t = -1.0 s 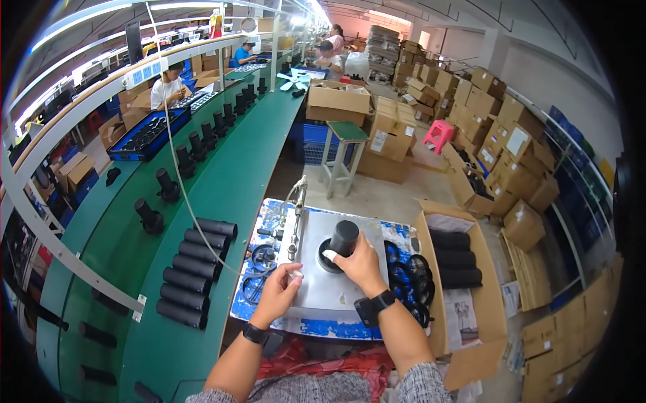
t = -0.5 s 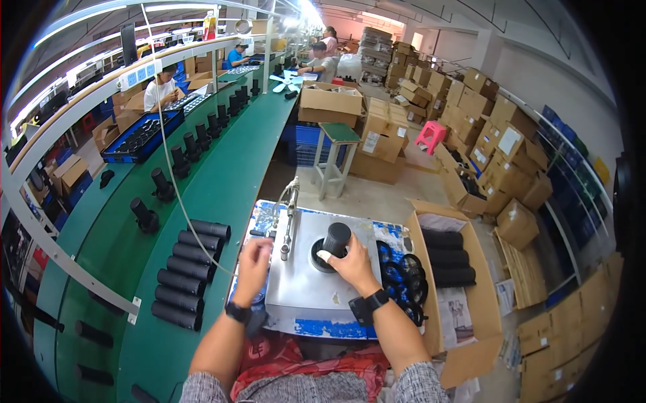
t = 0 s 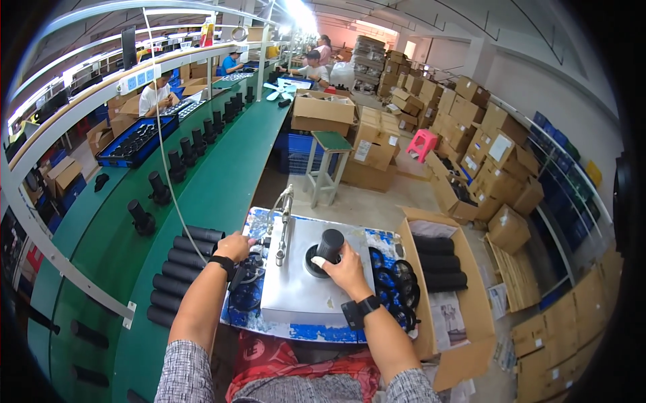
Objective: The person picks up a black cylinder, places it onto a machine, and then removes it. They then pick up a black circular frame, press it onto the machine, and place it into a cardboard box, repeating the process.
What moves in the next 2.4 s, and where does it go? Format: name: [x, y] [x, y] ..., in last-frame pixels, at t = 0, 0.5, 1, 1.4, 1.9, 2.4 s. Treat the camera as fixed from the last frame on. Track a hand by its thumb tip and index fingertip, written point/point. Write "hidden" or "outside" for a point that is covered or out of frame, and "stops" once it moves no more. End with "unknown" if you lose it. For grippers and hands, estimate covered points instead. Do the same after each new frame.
black cylinder with round base: [326, 251] [313, 260] [138, 246] [120, 260] [147, 251] [147, 251]
black circular frame: hidden hidden hidden hidden [407, 290] [367, 289]
left hand: [254, 242]/[249, 239] [251, 321]/[239, 300] [139, 240]/[123, 227] [115, 244]/[106, 235] [190, 286]/[178, 265] [279, 334]/[284, 316]
right hand: [320, 260]/[333, 244] [309, 272]/[322, 244] [308, 335]/[310, 317] [364, 349]/[369, 341] [404, 293]/[411, 290] [366, 313]/[369, 307]

